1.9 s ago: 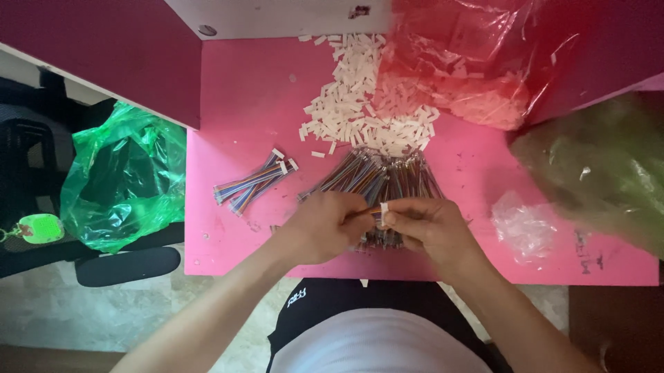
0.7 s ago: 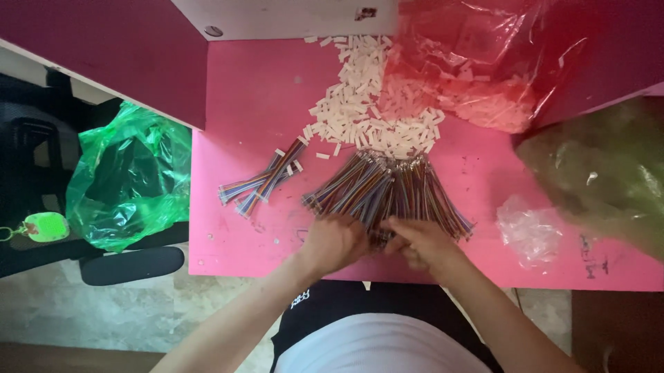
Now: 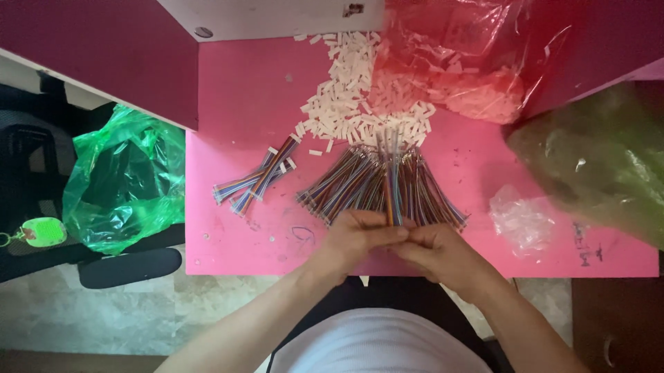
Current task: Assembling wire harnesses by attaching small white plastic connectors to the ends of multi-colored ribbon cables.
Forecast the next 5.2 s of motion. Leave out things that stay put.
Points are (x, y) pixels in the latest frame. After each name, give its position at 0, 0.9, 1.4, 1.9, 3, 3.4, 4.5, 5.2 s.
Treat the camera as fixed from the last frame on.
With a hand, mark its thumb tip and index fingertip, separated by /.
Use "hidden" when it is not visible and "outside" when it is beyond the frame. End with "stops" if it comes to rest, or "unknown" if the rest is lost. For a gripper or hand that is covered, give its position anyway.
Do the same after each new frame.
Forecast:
multi-colored ribbon cable: (392, 189) (378, 243) (373, 246) (368, 256) (346, 244) (348, 257) (330, 255) (328, 253)
small white plastic connector: hidden hidden hidden hidden (404, 210) (394, 225) (392, 237) (389, 239)
left hand: (399, 232)/(407, 229) (405, 223)/(409, 226) (397, 221)/(403, 225) (396, 219)/(404, 225) (373, 214)/(384, 223) (383, 240)/(390, 247) (377, 245)/(375, 256) (373, 243)/(374, 254)
right hand: (395, 248)/(408, 266) (420, 185)/(399, 201) (408, 186)/(386, 203) (404, 191)/(384, 201) (410, 218)/(393, 199) (400, 235)/(385, 217) (404, 236)/(391, 229) (399, 238)/(389, 233)

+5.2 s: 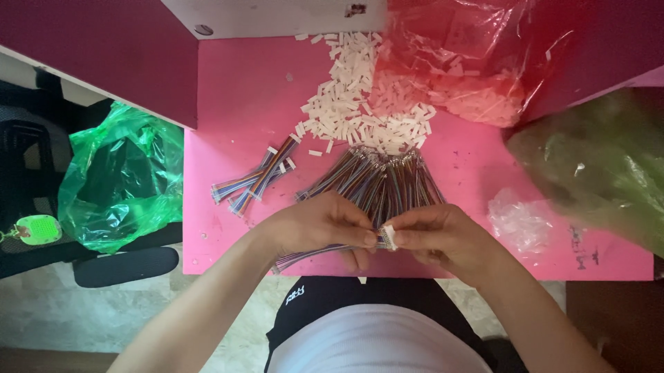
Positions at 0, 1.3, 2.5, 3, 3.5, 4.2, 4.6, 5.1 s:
multi-colored ribbon cable: (327, 250) (333, 244) (358, 224) (251, 187) (250, 181) stops
multi-colored ribbon cable: hidden hidden hidden hidden hidden (350, 190) (363, 188) (372, 183)
small white plastic connector: (389, 236) (385, 226) (383, 219) (283, 167) stops
left hand: (373, 240)/(374, 251) (373, 235)/(366, 248) (373, 228)/(366, 230) (282, 170)/(279, 167) (314, 201)/(310, 191) (340, 206)/(339, 216) (371, 227)/(383, 226) (382, 218)/(384, 227)
right hand: (399, 236)/(389, 230) (387, 233)/(382, 228) (390, 219)/(382, 219) (409, 201)/(401, 199) (400, 208)/(389, 212) (363, 221)/(352, 227) (376, 240)/(378, 252) (382, 245)/(389, 258)

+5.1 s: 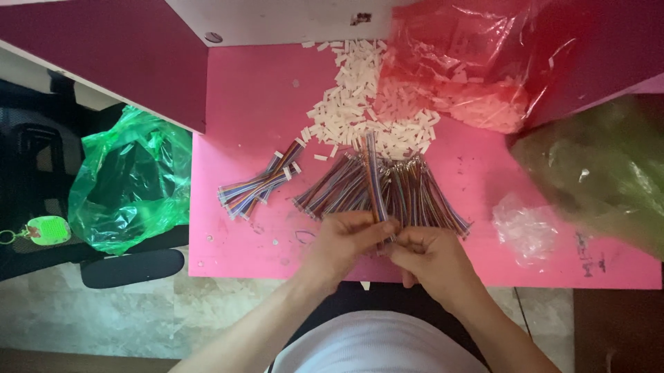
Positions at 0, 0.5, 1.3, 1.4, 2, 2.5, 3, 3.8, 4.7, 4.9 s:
multi-colored ribbon cable: (376, 189) (362, 212) (374, 256) (372, 255) (365, 248) (353, 256) (349, 261) (331, 258) stops
small white plastic connector: hidden hidden hidden hidden hidden (406, 224) (395, 240) (391, 245) (389, 239) (387, 239)
left hand: (386, 223)/(388, 233) (352, 173)/(368, 175) (398, 227)/(400, 235) (397, 228)/(401, 235) (389, 216)/(397, 224) (383, 231)/(393, 235) (384, 246)/(393, 250) (374, 252)/(375, 260) stops
right hand: (386, 250)/(393, 263) (385, 262)/(390, 275) (408, 199)/(395, 207) (407, 201)/(390, 205) (405, 202)/(394, 203) (412, 231)/(392, 208) (397, 226)/(381, 228) (402, 241)/(387, 235) (402, 237)/(386, 230) (399, 236)/(386, 230)

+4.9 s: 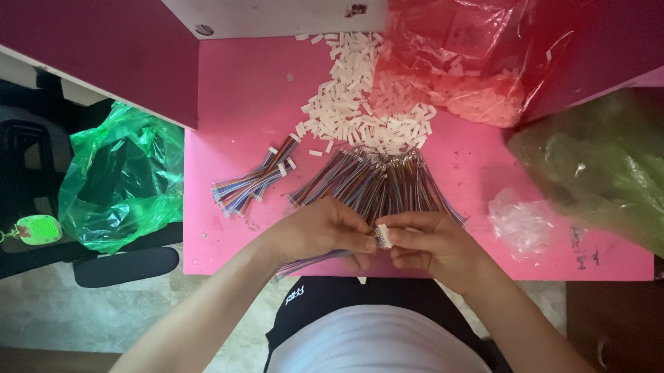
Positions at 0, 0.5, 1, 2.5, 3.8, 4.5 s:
multi-colored ribbon cable: (327, 254) (331, 252) (335, 250) (255, 182) (261, 197) (261, 197)
multi-colored ribbon cable: hidden hidden hidden (440, 196) (370, 191) (375, 247)
small white plastic connector: (384, 235) (383, 223) (381, 233) (276, 165) stops
small white plastic connector: hidden (417, 229) (413, 231) (467, 222) hidden hidden
left hand: (371, 245)/(371, 253) (379, 237)/(379, 246) (370, 241)/(362, 245) (275, 170)/(266, 166) (365, 171)/(376, 170) (401, 213)/(403, 224)
right hand: (396, 232)/(383, 226) (387, 232)/(381, 226) (382, 237)/(378, 233) (451, 229)/(464, 214) (387, 243)/(389, 251) (417, 185)/(398, 196)

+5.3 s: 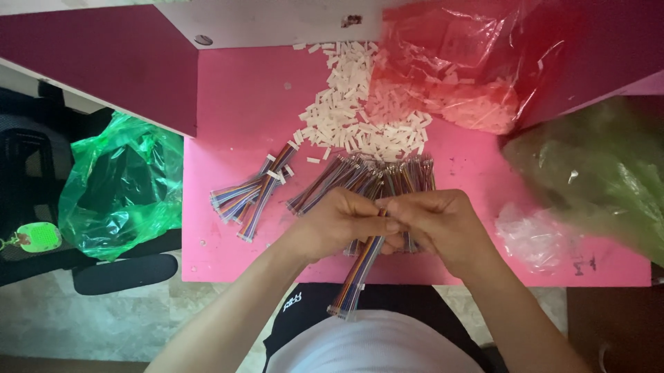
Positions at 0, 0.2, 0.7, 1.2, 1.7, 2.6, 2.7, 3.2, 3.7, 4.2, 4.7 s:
multi-colored ribbon cable: (363, 262) (362, 263) (358, 263) (346, 249) (338, 258) (329, 248) (329, 249) (329, 251) (326, 249) (326, 249) (323, 256)
small white plastic connector: hidden hidden hidden hidden (391, 234) (392, 228) (391, 230) (392, 232) (388, 233) (383, 231) (377, 231)
left hand: (391, 224)/(400, 227) (390, 221)/(397, 227) (387, 226)/(395, 229) (379, 210)/(386, 219) (379, 239)/(385, 246) (377, 236)/(379, 246) (377, 238)/(378, 247) (378, 240)/(379, 249) (376, 241)/(376, 250) (375, 243)/(373, 249) (365, 242)/(362, 253)
right hand: (402, 197)/(383, 206) (401, 197)/(386, 209) (409, 195)/(414, 234) (409, 194)/(392, 196) (399, 243)/(384, 224) (406, 228)/(390, 225) (405, 228)/(390, 224) (404, 227)/(388, 225) (399, 234)/(385, 229) (392, 237)/(385, 229) (385, 233)/(379, 227)

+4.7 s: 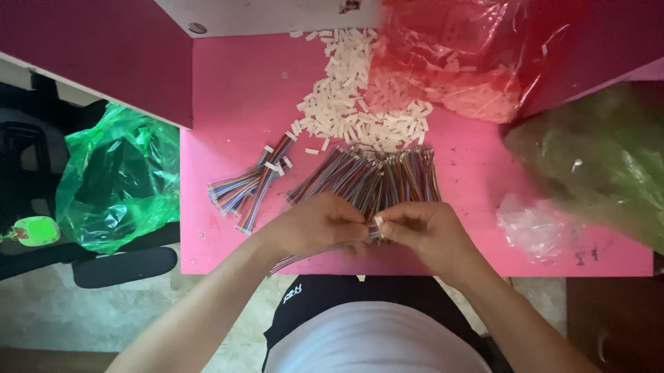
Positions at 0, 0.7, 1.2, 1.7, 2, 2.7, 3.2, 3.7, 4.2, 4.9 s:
multi-colored ribbon cable: (324, 248) (349, 211) (243, 161) (250, 158) (244, 169) stops
multi-colored ribbon cable: hidden hidden hidden hidden hidden (395, 162) (375, 168) (366, 189) (374, 234) (369, 231)
small white plastic connector: (379, 223) (375, 205) (270, 142) hidden hidden hidden hidden hidden hidden hidden
handful of white plastic connectors: hidden hidden (395, 102) (404, 96) (413, 119) (444, 196) (414, 225) (418, 250) (437, 201) (428, 205)
left hand: (366, 234)/(363, 246) (366, 214)/(356, 223) (269, 150)/(264, 153) (285, 146)/(279, 141) (344, 178)/(342, 169) (387, 178)/(391, 164) (383, 192)/(395, 190) (352, 144)/(365, 144) (400, 194)/(406, 201) (396, 194)/(401, 199)
right hand: (386, 225)/(380, 218) (386, 205)/(379, 200) (378, 107)/(399, 69) (384, 101)/(386, 91) (387, 98)/(390, 96) (433, 166)/(417, 175) (389, 211)/(386, 219) (391, 230)/(392, 238) (418, 171)/(397, 179) (404, 178)/(393, 182)

